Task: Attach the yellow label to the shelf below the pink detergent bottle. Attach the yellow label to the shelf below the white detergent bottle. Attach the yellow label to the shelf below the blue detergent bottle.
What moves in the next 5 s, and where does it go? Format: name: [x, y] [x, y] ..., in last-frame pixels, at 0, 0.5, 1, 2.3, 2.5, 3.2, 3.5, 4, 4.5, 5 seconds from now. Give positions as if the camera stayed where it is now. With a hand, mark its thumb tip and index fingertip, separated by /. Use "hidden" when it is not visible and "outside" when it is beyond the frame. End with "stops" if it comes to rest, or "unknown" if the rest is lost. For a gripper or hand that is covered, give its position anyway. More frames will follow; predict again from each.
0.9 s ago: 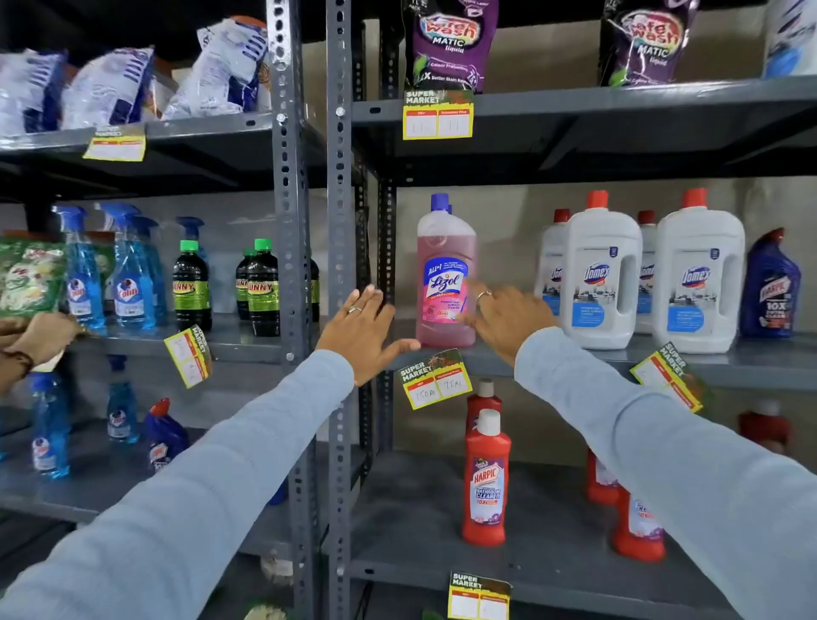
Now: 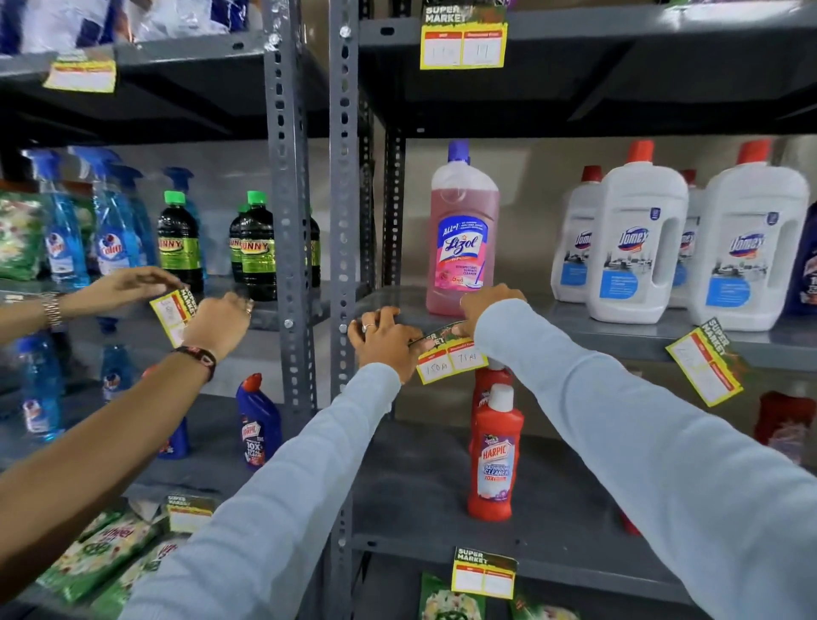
yellow supermarket price label: [706, 363] [706, 363] [706, 363] [706, 363] [704, 375] [708, 397] [724, 372] stops
left hand: [428, 339]/[423, 339] [426, 338]/[426, 340] [421, 330]/[417, 336] [670, 325]/[662, 296] [731, 337]/[725, 313] [701, 381]/[694, 385] [707, 347]/[689, 357] [691, 352]/[701, 351] [711, 349]/[716, 326] outside
right hand: [462, 336]/[473, 313] [458, 337]/[467, 331] [456, 339]/[465, 338] [755, 377]/[781, 375] [730, 376]/[738, 378] [745, 387]/[744, 378] [752, 348]/[770, 353] [722, 343]/[765, 325] outside outside

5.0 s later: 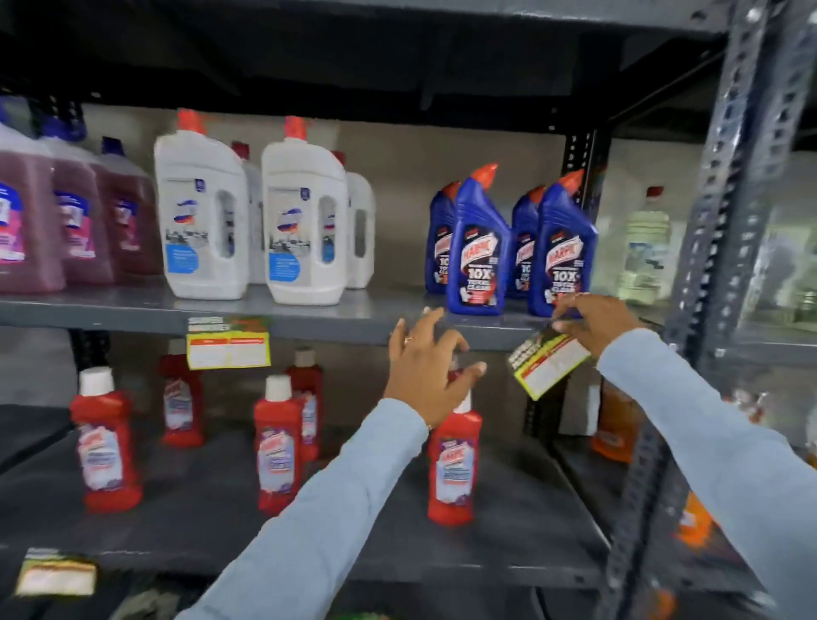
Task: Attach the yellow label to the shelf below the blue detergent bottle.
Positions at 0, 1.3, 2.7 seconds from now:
yellow supermarket price label: [549, 359] [528, 384] [537, 359]
left hand: [480, 362]/[463, 352] [508, 371]/[497, 368] [512, 335]/[502, 326]
right hand: [555, 326]/[556, 322] [549, 377]/[554, 366] [556, 336]/[557, 325]

